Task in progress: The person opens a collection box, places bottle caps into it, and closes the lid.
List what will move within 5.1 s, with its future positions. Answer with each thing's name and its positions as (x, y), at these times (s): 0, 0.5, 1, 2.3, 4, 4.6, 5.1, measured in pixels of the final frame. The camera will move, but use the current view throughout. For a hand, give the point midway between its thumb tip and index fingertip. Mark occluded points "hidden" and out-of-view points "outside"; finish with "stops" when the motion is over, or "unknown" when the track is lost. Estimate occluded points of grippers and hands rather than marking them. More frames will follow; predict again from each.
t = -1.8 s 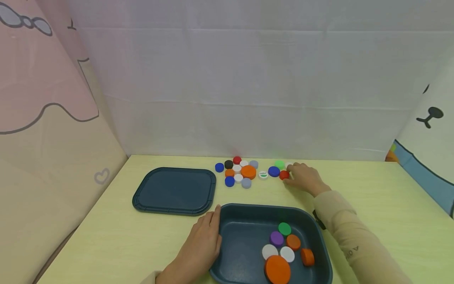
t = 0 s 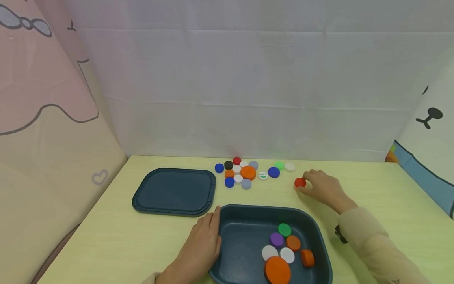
red bottle cap: (300, 183) (301, 189) (301, 200) (295, 248) (296, 259) stops
right hand: (302, 186) (303, 193) (303, 204) (293, 251) (293, 235) (293, 206) (289, 189)

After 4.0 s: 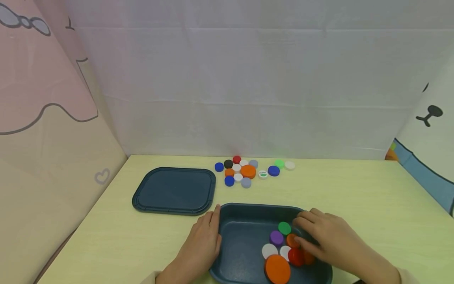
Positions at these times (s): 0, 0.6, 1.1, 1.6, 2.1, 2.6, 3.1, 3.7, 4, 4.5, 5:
white bottle cap: (289, 165) (289, 165) (289, 165) (289, 165) (289, 165) (289, 165) (288, 165) (288, 165) (290, 166) (296, 171) (300, 178)
right hand: (292, 233) (293, 204) (289, 187) (291, 175) (293, 167) (293, 167) (290, 168) (291, 168) (292, 168) (298, 172) (302, 180)

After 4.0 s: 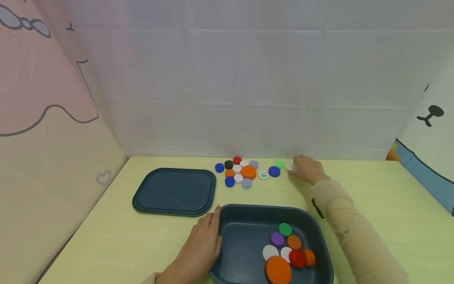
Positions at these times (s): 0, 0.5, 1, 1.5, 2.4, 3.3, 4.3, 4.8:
white bottle cap: (291, 166) (297, 171) (301, 178) (299, 185) (289, 229) (271, 235) stops
right hand: (292, 169) (299, 173) (302, 180) (301, 190) (289, 232) (272, 236) (275, 224) (280, 206)

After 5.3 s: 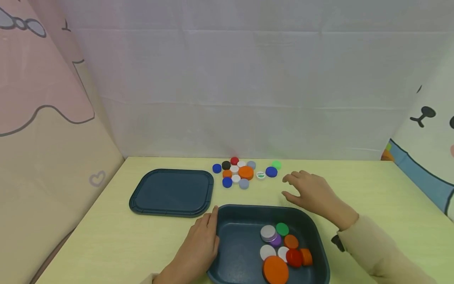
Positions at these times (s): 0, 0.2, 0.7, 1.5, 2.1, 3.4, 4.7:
large blue bottle cap: (271, 171) (271, 171) (271, 171) (271, 171) (271, 171) (272, 173) (286, 180)
right hand: (284, 190) (284, 186) (282, 179) (278, 173) (275, 174) (273, 174) (289, 184)

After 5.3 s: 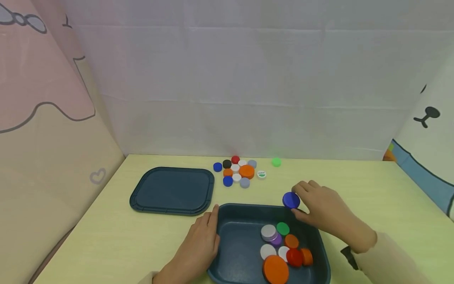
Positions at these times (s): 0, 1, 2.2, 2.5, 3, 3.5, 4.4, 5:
large blue bottle cap: (291, 200) (271, 242) (258, 247) stops
right hand: (293, 204) (272, 243) (266, 245) (267, 245) (271, 231) (278, 204) (286, 178) (286, 168)

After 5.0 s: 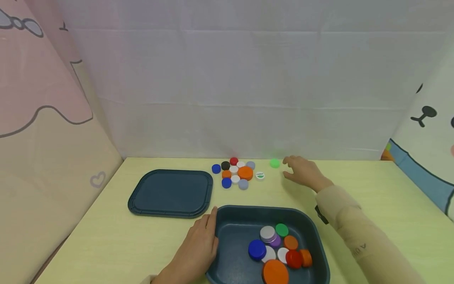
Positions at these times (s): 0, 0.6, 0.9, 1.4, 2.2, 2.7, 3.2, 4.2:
light green bottle cap: (275, 163) (275, 163) (275, 163) (275, 163) (274, 164) (276, 168) (278, 172) (288, 202)
right hand: (284, 169) (280, 163) (278, 163) (276, 165) (276, 166) (277, 169) (281, 174) (290, 204)

